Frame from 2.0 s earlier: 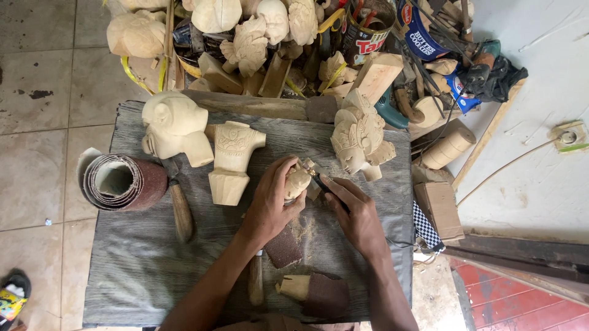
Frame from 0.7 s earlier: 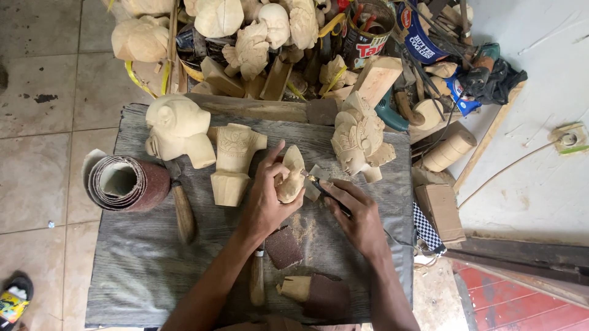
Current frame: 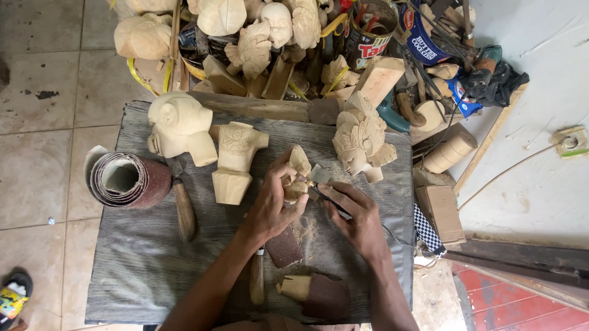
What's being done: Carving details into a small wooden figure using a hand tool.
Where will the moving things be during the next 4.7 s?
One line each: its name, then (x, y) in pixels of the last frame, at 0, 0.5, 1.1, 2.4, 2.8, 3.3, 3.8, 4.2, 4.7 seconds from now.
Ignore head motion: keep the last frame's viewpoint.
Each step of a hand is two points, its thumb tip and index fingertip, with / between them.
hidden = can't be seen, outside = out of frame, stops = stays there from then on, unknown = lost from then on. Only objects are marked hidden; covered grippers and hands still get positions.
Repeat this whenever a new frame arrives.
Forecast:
left hand: (307, 196)/(296, 172) (311, 198)/(297, 166) (311, 197)/(301, 172) (310, 198)/(301, 176) (311, 198)/(301, 177) (312, 199)/(295, 169) (311, 200)/(294, 167) (311, 198)/(294, 165) (303, 196)/(288, 158)

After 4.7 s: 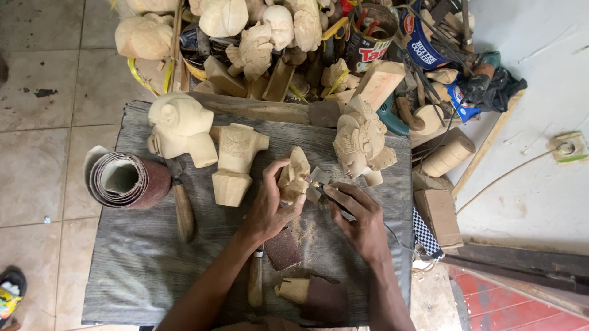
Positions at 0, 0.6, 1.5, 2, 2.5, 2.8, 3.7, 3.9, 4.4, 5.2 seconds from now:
left hand: (303, 197)/(288, 160) (309, 204)/(301, 163) (306, 197)/(301, 159) stops

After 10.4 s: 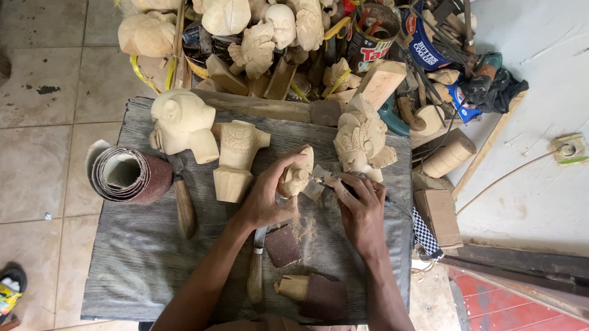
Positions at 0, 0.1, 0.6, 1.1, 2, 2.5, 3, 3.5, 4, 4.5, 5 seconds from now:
left hand: (295, 201)/(307, 156) (295, 203)/(308, 157) (305, 190)/(301, 154) (313, 188)/(299, 161) (310, 182)/(302, 152) (310, 181)/(301, 152) (309, 180)/(302, 153) (303, 181)/(300, 151) stops

